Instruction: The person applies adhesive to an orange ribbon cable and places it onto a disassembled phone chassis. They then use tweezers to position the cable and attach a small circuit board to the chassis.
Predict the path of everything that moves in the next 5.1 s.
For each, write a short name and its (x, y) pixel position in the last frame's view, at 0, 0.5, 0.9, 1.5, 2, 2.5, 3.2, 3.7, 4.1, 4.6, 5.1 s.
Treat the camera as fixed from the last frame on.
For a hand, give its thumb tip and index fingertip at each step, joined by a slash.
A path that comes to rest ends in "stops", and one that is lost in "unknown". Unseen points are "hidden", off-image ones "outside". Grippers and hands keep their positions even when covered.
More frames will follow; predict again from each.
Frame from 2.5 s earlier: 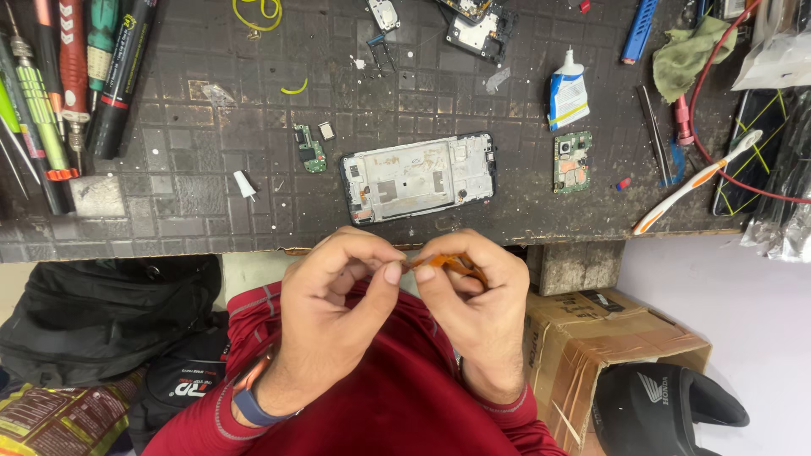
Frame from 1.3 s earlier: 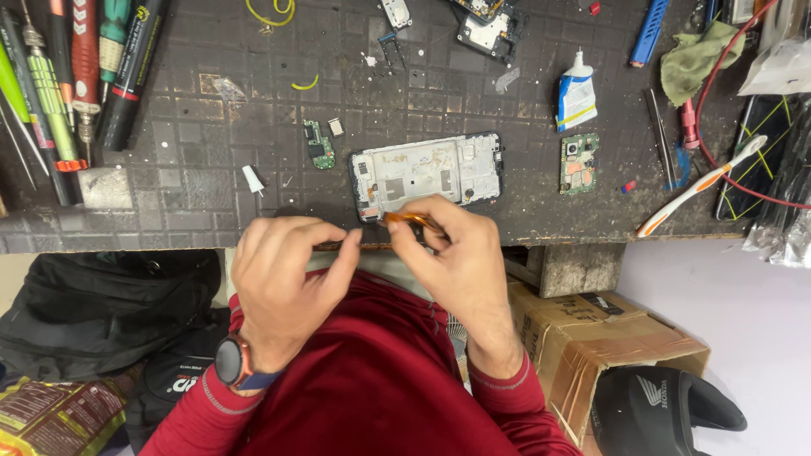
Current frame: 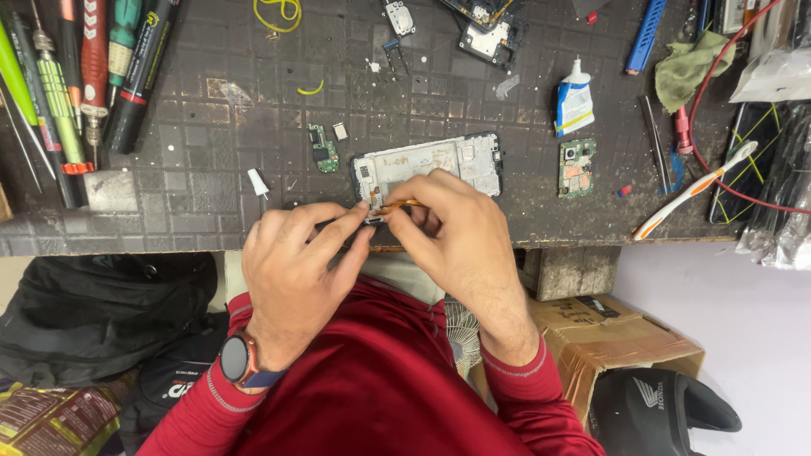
orange ribbon cable: (400, 205) (395, 275) (360, 311) (368, 277) (373, 251) (381, 256) (386, 252) (390, 252) stops
blue and white glue tube: (574, 103) (574, 103) (574, 103) (477, 196) (427, 200) (428, 202) (433, 221) stops
disassembled phone chassis: (427, 171) (427, 171) (427, 171) (426, 178) (444, 172) stops
left hand: (366, 229)/(361, 210) (375, 267)/(362, 253) (328, 289)/(316, 287) (348, 262)/(341, 200) (356, 233)/(358, 179) (365, 243)/(367, 192) (369, 237)/(382, 188) (372, 240)/(385, 188) stops
right hand: (392, 216)/(395, 206) (390, 280)/(380, 242) (547, 125)/(604, 90) (464, 193)/(486, 186) (431, 198)/(429, 191) (420, 205)/(410, 180) (435, 217)/(417, 195) (437, 219)/(415, 194) (438, 214)/(416, 190) (437, 211)/(417, 190) (446, 217)/(418, 192)

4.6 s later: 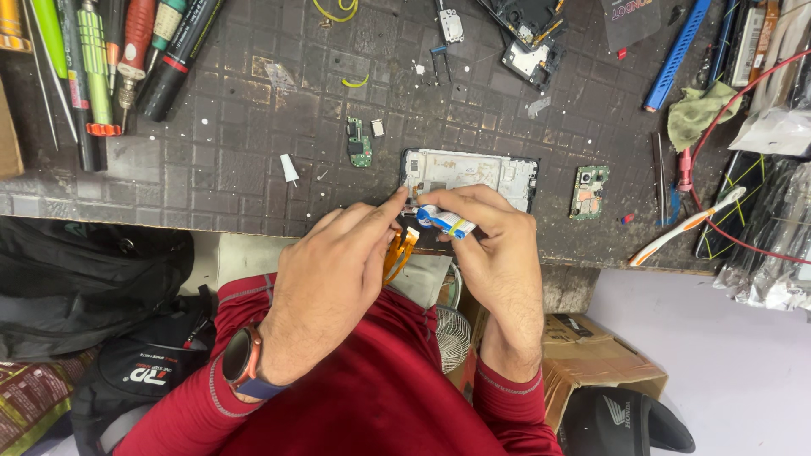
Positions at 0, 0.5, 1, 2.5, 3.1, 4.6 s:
orange ribbon cable: (400, 253) (401, 252) (400, 251) (398, 250) (395, 251) (420, 247)
blue and white glue tube: (444, 220) (447, 221) (446, 217) (437, 218) (436, 218) (570, 131)
left hand: (384, 238)/(403, 190) (386, 236)/(403, 187) (386, 234)/(402, 187) (385, 232)/(399, 187) (382, 232)/(397, 187) (388, 230)/(401, 218)
right hand: (446, 218)/(429, 195) (454, 225)/(430, 196) (456, 224)/(433, 192) (453, 230)/(425, 190) (450, 229)/(424, 189) (386, 286)/(466, 229)

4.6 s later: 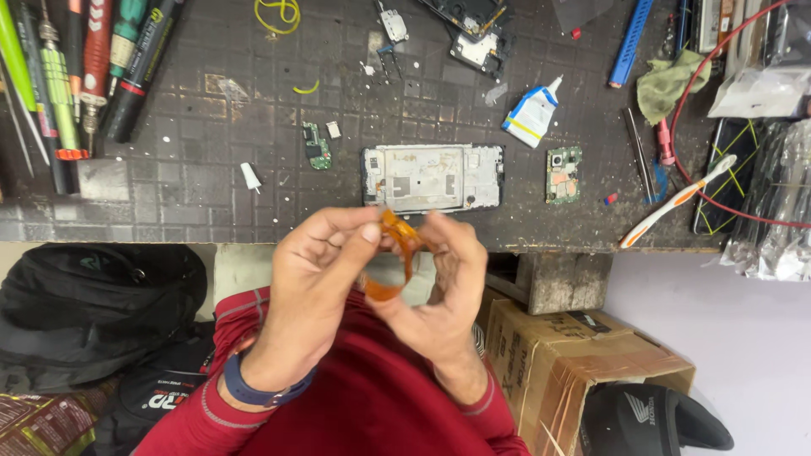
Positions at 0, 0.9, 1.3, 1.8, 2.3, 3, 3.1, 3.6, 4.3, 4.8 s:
orange ribbon cable: (400, 247) (449, 250) (450, 251) (441, 226) (416, 207) (414, 207) (415, 207) (414, 214) (409, 202) (401, 196)
left hand: (369, 233)/(382, 221) (394, 252)/(387, 226) (400, 265)/(395, 259) (382, 240)/(368, 219) (363, 220)/(358, 203) (370, 220)/(365, 211) (371, 221)/(366, 212) (371, 225)/(378, 210) (358, 244)/(374, 210) (352, 244)/(375, 205)
right hand: (369, 288)/(440, 223) (419, 239)/(432, 231) (413, 249)/(417, 241) (413, 221)/(416, 212) (393, 203)/(405, 195) (395, 200)/(406, 198) (396, 201)/(406, 200) (394, 207)/(405, 203) (475, 232)/(488, 186) (644, 180)/(657, 177)

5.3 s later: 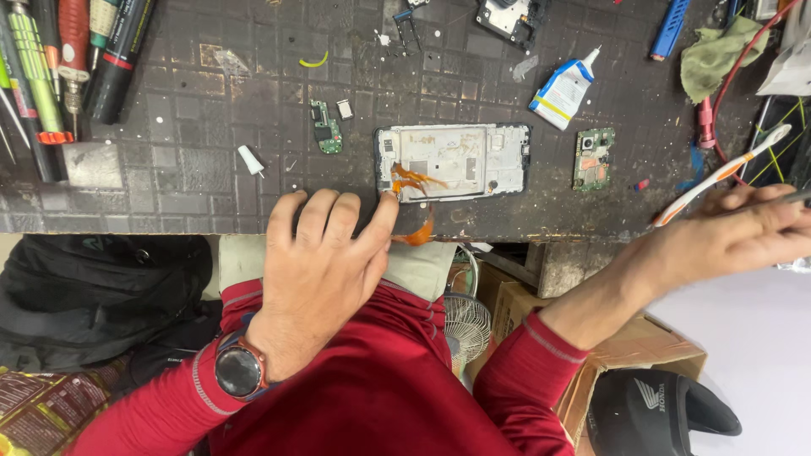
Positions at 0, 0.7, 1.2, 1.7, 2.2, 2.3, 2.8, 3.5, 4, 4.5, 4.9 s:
metal tweezers: (793, 196) (494, 212) (481, 210) (478, 206) (479, 206) (475, 207) (476, 209) (478, 212) (472, 215) stops
left hand: (383, 238)/(390, 196) (364, 238)/(397, 204) (363, 234)/(396, 205) (382, 241)/(384, 205) (394, 251)/(382, 196) (398, 249)/(382, 194) (397, 255)/(386, 200) (394, 257)/(380, 199) (391, 256)/(379, 199) stops
right hand: (797, 203)/(781, 195) (448, 209)/(473, 202) (436, 206)/(458, 201) (435, 204)/(453, 198) (430, 203)/(451, 200) (427, 204)/(449, 201) (430, 204)/(450, 202) (432, 204)/(450, 203) (424, 205)/(445, 206) stops

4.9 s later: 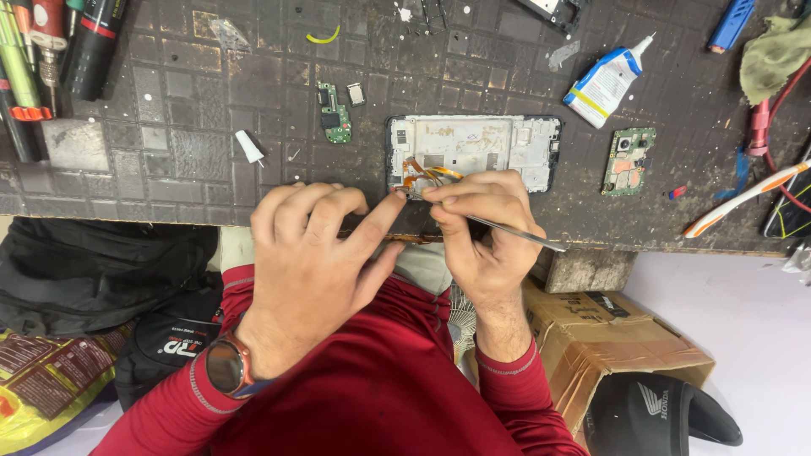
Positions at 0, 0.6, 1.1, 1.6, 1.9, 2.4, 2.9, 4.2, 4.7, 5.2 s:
metal tweezers: (487, 222) (497, 212) (490, 218) (493, 219) (501, 213) (495, 207) (487, 212) (485, 207) (544, 213) (509, 234)
left hand: (397, 243)/(398, 198) (390, 240)/(399, 194) (393, 240)/(397, 196) (395, 236)/(406, 192) (391, 236)/(401, 192) (393, 234)/(403, 190) (387, 232)/(401, 193) (390, 225)/(410, 177) (388, 223)/(405, 177) (375, 230)/(395, 180)
right hand: (433, 198)/(455, 201) (444, 193)/(465, 195) (439, 195)/(462, 197) (440, 193)/(462, 198) (447, 190)/(466, 193) (446, 184)/(464, 186) (438, 182)/(459, 186) (439, 182)/(460, 183) (512, 209)/(534, 199) (458, 211)/(486, 209)

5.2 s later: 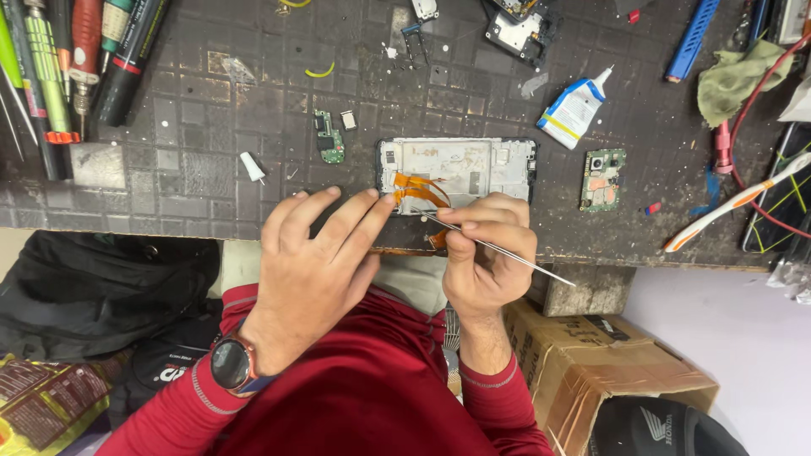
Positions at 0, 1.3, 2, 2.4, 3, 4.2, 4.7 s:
metal tweezers: (497, 250) (495, 247) (503, 244) (480, 241) (463, 232) (468, 233) (467, 227)
left hand: (371, 250)/(389, 201) (364, 251)/(381, 208) (363, 236)/(385, 205) (364, 246)/(383, 201) (365, 239)/(386, 199) (349, 250)/(380, 199) (345, 252)/(381, 202)
right hand: (448, 229)/(474, 227) (451, 223)/(474, 225) (462, 225)/(483, 223) (428, 222)/(450, 223) (412, 212)/(431, 216) (421, 211)/(437, 216) (422, 207)/(436, 211)

